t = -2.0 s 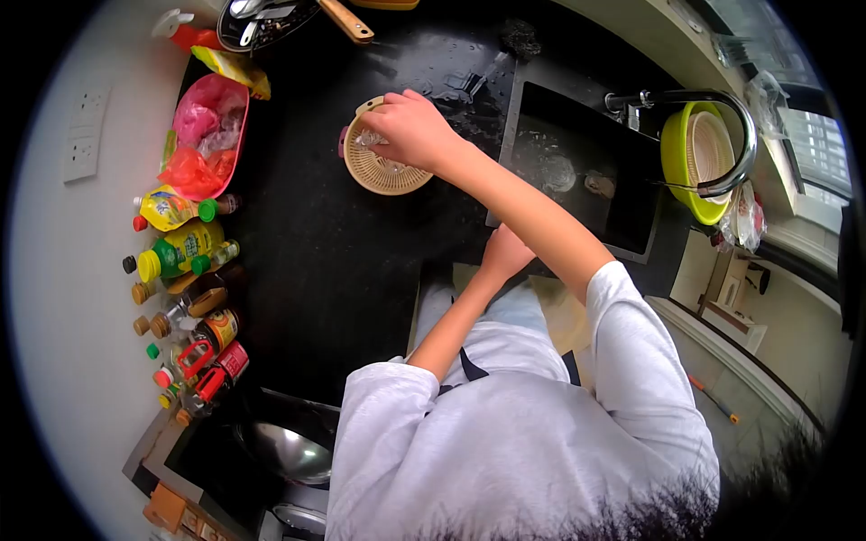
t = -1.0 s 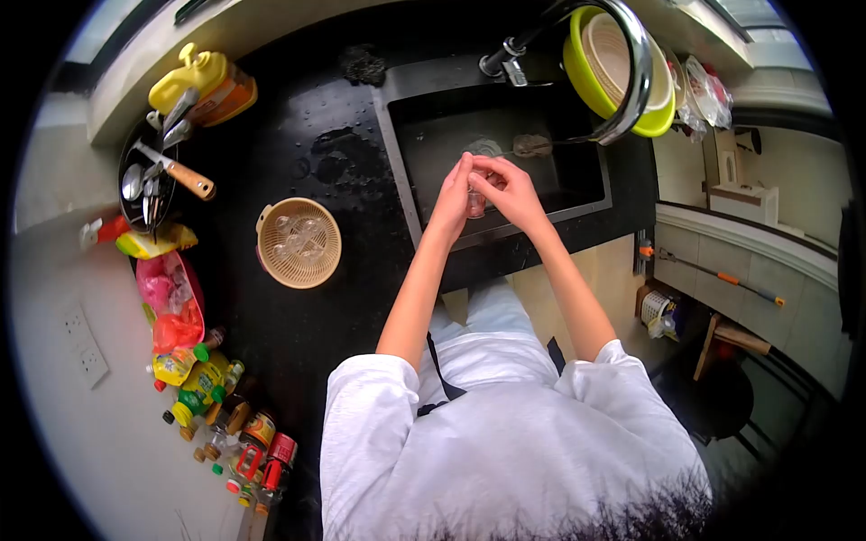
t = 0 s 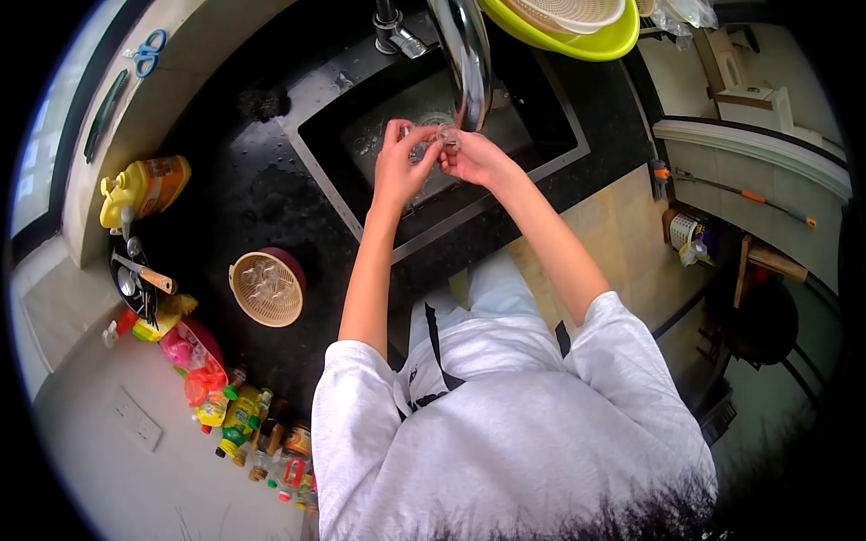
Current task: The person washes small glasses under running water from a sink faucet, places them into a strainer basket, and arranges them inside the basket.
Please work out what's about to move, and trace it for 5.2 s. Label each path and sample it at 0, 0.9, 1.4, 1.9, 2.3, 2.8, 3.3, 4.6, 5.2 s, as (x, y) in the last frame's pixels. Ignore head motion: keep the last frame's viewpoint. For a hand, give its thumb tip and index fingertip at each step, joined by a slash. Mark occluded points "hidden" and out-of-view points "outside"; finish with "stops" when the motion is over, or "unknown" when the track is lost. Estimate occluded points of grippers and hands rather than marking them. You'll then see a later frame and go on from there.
small clear stemmed glass: (448, 141) (440, 136) (439, 137) (439, 139) (435, 132) (480, 59) (467, 71) (262, 299) (266, 287)
small clear stemmed glass: hidden hidden hidden hidden (412, 146) (436, 136) (393, 151) (382, 271) (376, 273)
left hand: (440, 145)/(437, 130) (421, 143)/(416, 134) (426, 141)/(421, 133) (433, 142)/(427, 136) (433, 147)/(429, 144) (437, 151)/(438, 145) (395, 169)/(399, 166) (388, 263)/(379, 261) (386, 266)/(373, 258)
right hand: (439, 131)/(427, 137) (436, 130)/(441, 128) (448, 124)/(446, 124) (437, 119)/(439, 132) (434, 109)/(426, 113) (475, 51)/(469, 41) (463, 65)/(458, 53) (272, 304)/(268, 297) (287, 294)/(281, 297)

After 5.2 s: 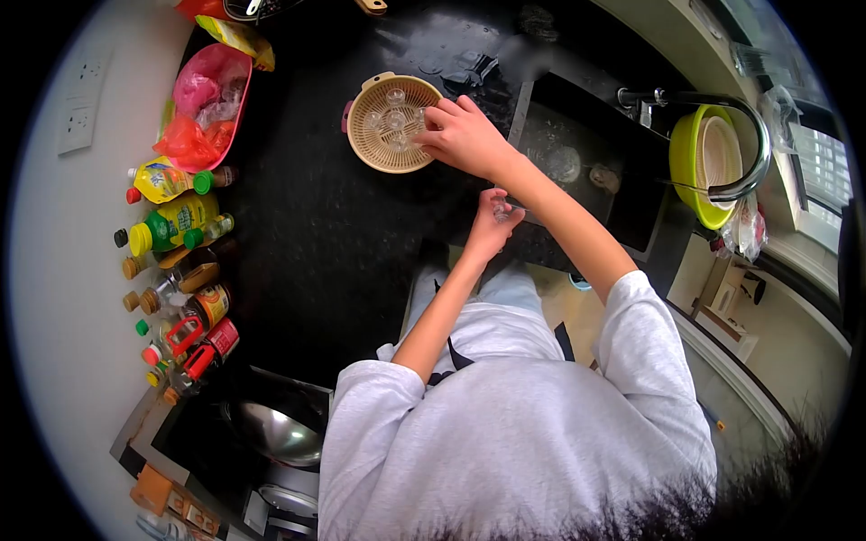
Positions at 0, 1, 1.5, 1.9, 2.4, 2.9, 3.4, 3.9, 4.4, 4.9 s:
small clear stemmed glass: (502, 208) (600, 173) (597, 174) (594, 172) (591, 171) (588, 169) (588, 174) (602, 170) (587, 189) (521, 112)
small clear stemmed glass: hidden (602, 160) hidden hidden hidden hidden hidden hidden (542, 182) (538, 182)
left hand: (524, 210)/(506, 197) (614, 175)/(613, 168) (620, 162)/(615, 162) (614, 182)/(609, 180) (598, 171)/(595, 165) (600, 167)/(595, 161) (600, 168)/(602, 165) (606, 175)/(605, 179) (549, 174)/(549, 158) (547, 187)/(540, 182)
right hand: (432, 146)/(424, 143) (609, 182)/(610, 176) (616, 174)/(612, 174) (624, 167)/(614, 170) (617, 174)/(614, 174) (610, 171)/(606, 170) (609, 176)/(605, 173) (616, 180)/(615, 167) (596, 189)/(603, 183) (517, 122)/(520, 106)

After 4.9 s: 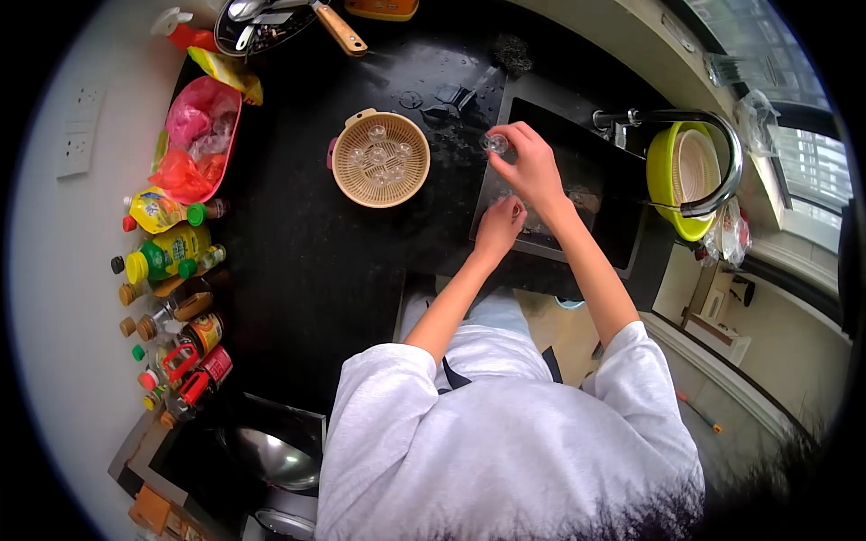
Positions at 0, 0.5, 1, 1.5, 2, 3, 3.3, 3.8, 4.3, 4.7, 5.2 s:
small clear stemmed glass: (497, 143) (358, 136) (356, 142) stops
small clear stemmed glass: (516, 210) (527, 204) (538, 198) (548, 192) (576, 195) (571, 203) (596, 203) (594, 196) (547, 208) (436, 182) (369, 178)
left hand: (525, 214)/(518, 209) (510, 224)/(510, 210) (512, 219)/(512, 204) (558, 202)/(550, 189) (582, 200)/(583, 197) (584, 199)/(579, 199) (599, 193)/(598, 197) (596, 206)/(596, 189) (553, 222)/(546, 198) (445, 184)/(430, 175) (382, 179)/(372, 166)
right hand: (492, 155)/(494, 139) (359, 141)/(352, 129) (364, 143)/(354, 134) (551, 227)/(563, 209) (571, 203)/(563, 198) (554, 201)/(551, 193) (593, 201)/(590, 194) (594, 208)/(591, 206) (560, 218)/(558, 214) (544, 217)/(547, 203) (640, 159)/(635, 151)

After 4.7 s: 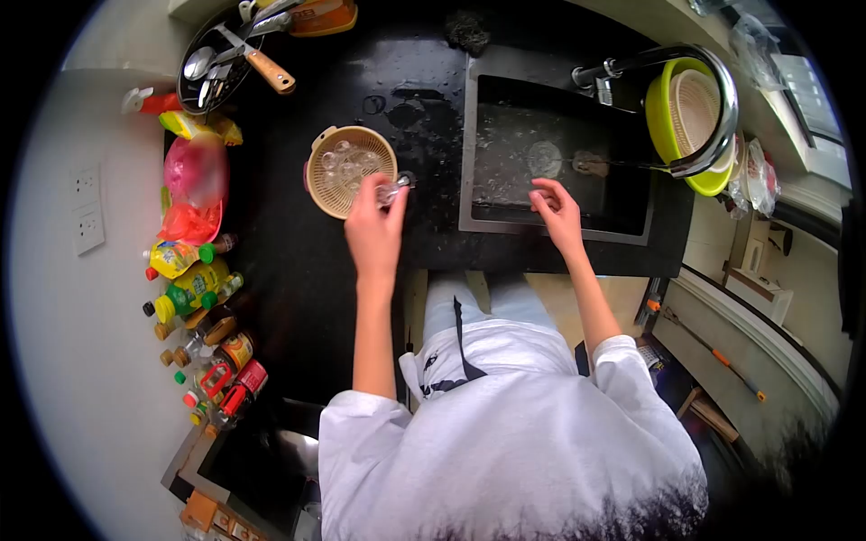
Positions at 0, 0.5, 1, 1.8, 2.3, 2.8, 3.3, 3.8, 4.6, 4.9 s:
beige strainer basket: (350, 172) (350, 172) (350, 172) (350, 172) (350, 172) (350, 172) (352, 172) (375, 140) (462, 160) (468, 156)
purple plastic bowl: (335, 174) (335, 174) (335, 174) (335, 174) (335, 174) (335, 174) (319, 185) (349, 172) (399, 155) (402, 155)
small clear stemmed glass: (392, 189) (336, 196) (330, 208) (337, 197) (335, 190) hidden hidden hidden hidden hidden
left hand: (402, 190)/(386, 184) (349, 194)/(337, 185) (337, 209)/(332, 197) (348, 204)/(332, 184) (342, 200)/(325, 183) (377, 149)/(358, 118) (373, 149)/(360, 118) (395, 115)/(384, 84) unknown
right hand: (533, 195)/(535, 179) (629, 113)/(623, 105) (629, 113)/(623, 104) (481, 185)/(476, 173) (378, 165)/(361, 151) (394, 159)/(400, 143) (388, 174)/(390, 146) (415, 148)/(425, 116) (494, 175)/(499, 154) (492, 176)/(492, 161)

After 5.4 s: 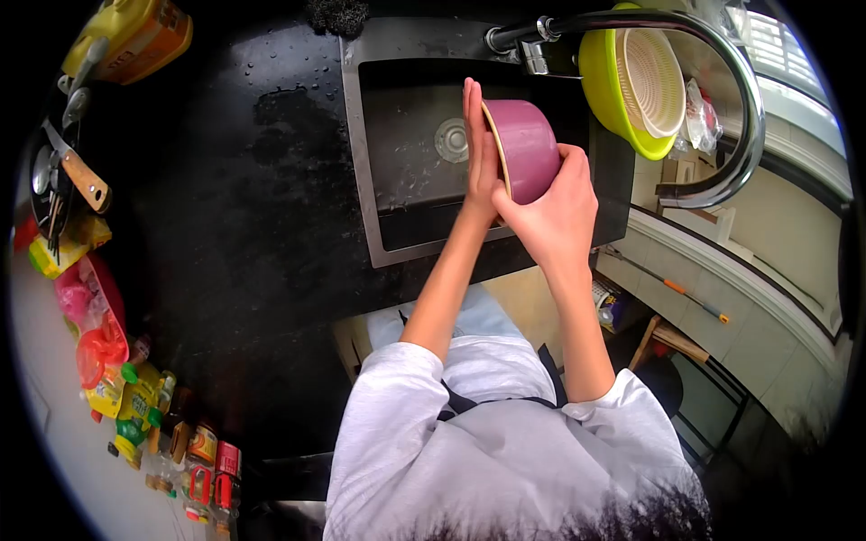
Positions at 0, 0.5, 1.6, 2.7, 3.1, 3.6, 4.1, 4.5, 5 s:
beige strainer basket: (495, 151) (465, 140) (455, 127) (205, 245) stops
purple plastic bowl: (524, 149) (466, 132) (460, 117) (168, 275) hidden hidden hidden hidden hidden
left hand: (516, 137)/(481, 87) (523, 126)/(478, 83) (515, 114)/(453, 68) (204, 209)/(168, 187) (169, 274)/(158, 259) (199, 250)/(171, 238) (204, 254)/(191, 242) (196, 257)/(182, 244) unknown
right hand: (505, 184)/(555, 152) (487, 179)/(526, 130) (476, 165)/(523, 120) (236, 212)/(242, 199) (254, 210)/(266, 188) (207, 213)/(211, 207) (245, 246)/(228, 228) (215, 223)/(199, 219) (207, 217)/(204, 213)

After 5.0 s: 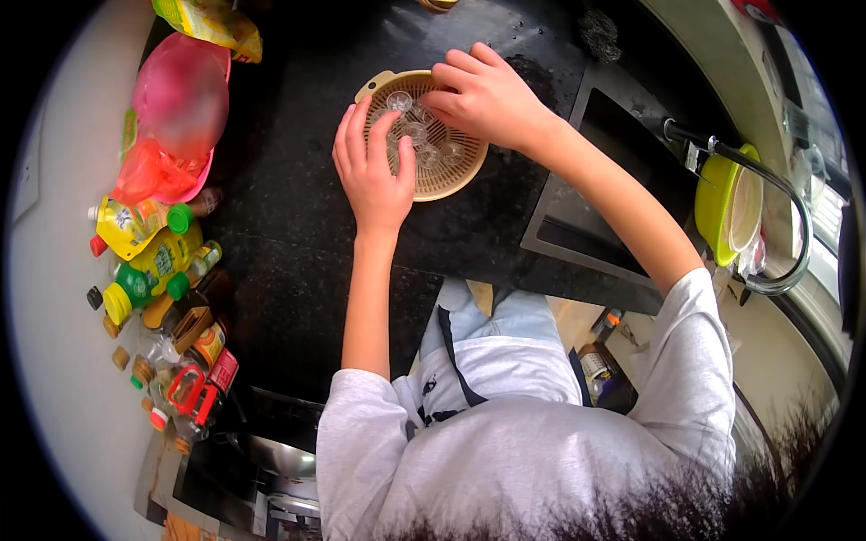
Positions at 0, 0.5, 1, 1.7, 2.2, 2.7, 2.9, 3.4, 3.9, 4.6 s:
small clear stemmed glass: (452, 151) (452, 151) (450, 149) (437, 109) (439, 106) (439, 106) (439, 106) hidden hidden hidden
right hand: (444, 111)/(446, 106) (423, 91)/(426, 84) (463, 139)/(472, 135) (449, 96)/(464, 98) (508, 137)/(506, 130) (508, 179)/(509, 171) (444, 157)/(458, 149) (420, 142)/(433, 145) (575, 217)/(575, 212) (552, 212)/(561, 175)

